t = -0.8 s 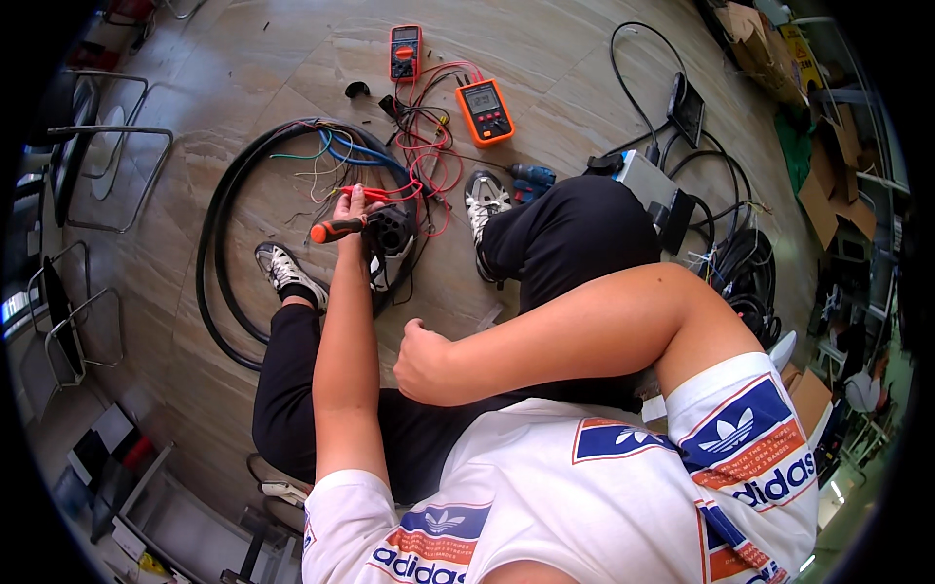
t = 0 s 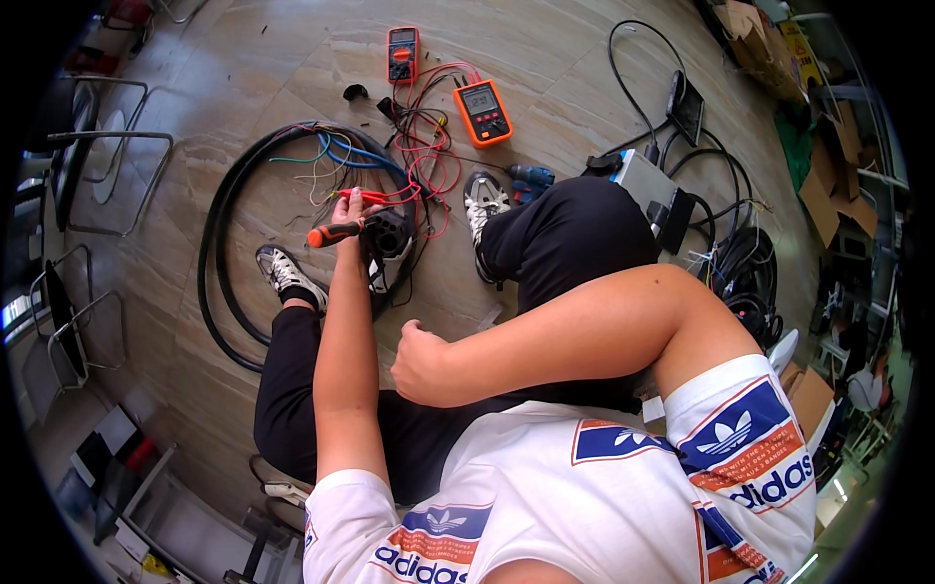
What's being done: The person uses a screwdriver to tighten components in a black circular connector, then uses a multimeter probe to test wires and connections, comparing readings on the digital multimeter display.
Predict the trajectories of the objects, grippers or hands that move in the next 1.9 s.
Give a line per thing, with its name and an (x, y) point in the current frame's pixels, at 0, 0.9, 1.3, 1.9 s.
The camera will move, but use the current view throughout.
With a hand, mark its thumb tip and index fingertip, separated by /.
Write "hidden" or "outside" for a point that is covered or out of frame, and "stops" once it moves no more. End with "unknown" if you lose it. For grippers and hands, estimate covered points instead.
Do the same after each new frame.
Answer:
right hand: (423, 384)/(425, 373) (632, 388)/(632, 400) (605, 461)/(604, 470) (607, 459)/(602, 467)

